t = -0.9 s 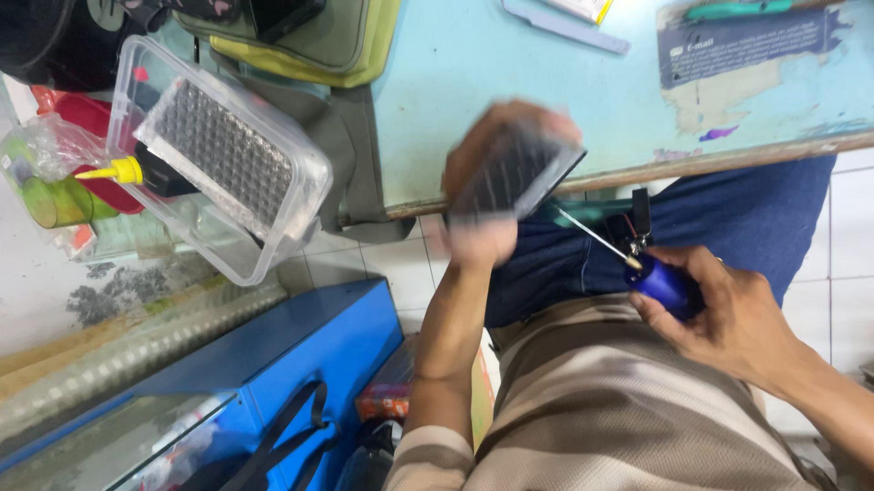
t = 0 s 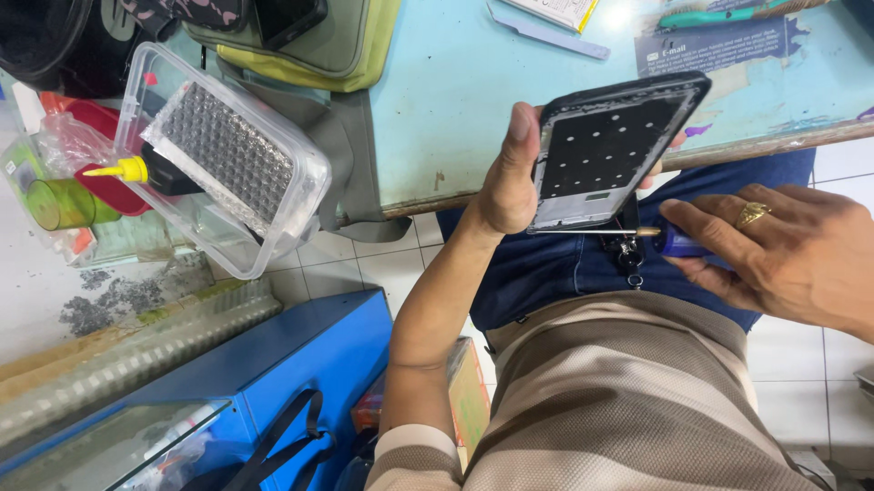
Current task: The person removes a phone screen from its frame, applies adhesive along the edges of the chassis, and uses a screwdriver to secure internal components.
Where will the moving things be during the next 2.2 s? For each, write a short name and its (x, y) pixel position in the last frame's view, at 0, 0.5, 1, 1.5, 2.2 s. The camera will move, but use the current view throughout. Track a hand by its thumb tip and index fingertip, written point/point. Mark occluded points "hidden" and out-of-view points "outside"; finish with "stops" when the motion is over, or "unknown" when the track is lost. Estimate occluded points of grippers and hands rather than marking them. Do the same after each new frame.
phone chassis with dotted black panel: (608, 153) (438, 154) (516, 89) (525, 98) (563, 42)
blue bottle with needle tip: (687, 241) (732, 199) hidden hidden hidden
left hand: (511, 114)/(648, 121) (359, 233)/(466, 83) (413, 75)/(530, 20) (434, 57)/(554, 23) (435, 74)/(468, 6)
right hand: (680, 263)/(675, 204) (703, 236)/(740, 163) outside outside (576, 141)/(638, 31)

